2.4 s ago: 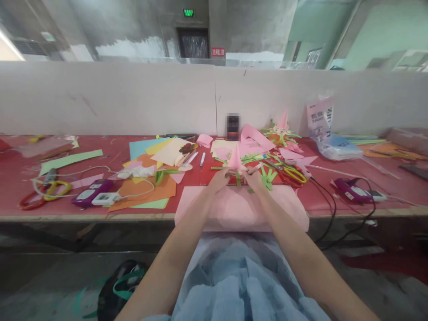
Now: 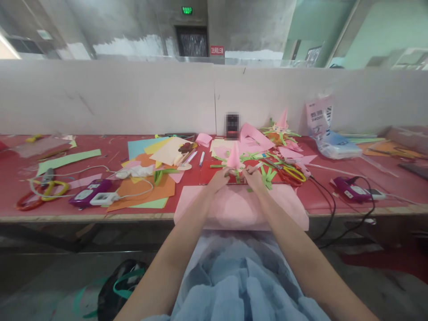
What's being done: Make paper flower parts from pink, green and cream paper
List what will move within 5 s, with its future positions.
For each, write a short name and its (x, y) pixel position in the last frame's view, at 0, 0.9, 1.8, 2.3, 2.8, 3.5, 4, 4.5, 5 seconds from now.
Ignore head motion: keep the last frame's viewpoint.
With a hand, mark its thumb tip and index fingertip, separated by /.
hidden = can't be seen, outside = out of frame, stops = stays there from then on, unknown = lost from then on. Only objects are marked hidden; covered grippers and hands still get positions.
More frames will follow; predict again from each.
white pen: (256, 168) (265, 167) (257, 168) stops
right hand: (244, 170)/(248, 176) (251, 165)/(252, 171) (244, 169)/(248, 175) (244, 170)/(248, 175) stops

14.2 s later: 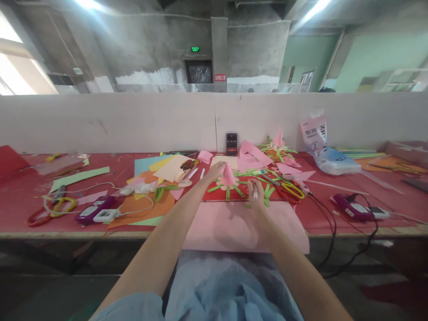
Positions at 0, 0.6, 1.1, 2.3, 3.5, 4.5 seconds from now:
pink paper cone flower with cream base and green strips: (228, 178) (234, 184) (236, 188) stops
white pen: (255, 190) (263, 192) hidden (244, 203) stops
left hand: (225, 165)/(227, 165) (239, 175)/(234, 174) (241, 188)/(237, 182) (238, 190)/(236, 185) stops
right hand: (250, 183)/(249, 182) (260, 183)/(258, 181) unknown

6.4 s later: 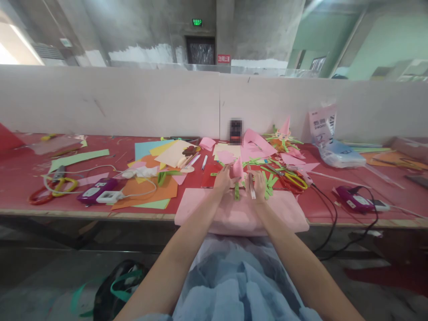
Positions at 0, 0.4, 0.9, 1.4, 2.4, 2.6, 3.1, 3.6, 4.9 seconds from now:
right hand: (248, 177)/(246, 172) (243, 180)/(241, 178) (242, 179)/(240, 179) (243, 178)/(241, 178) (243, 179)/(241, 179) stops

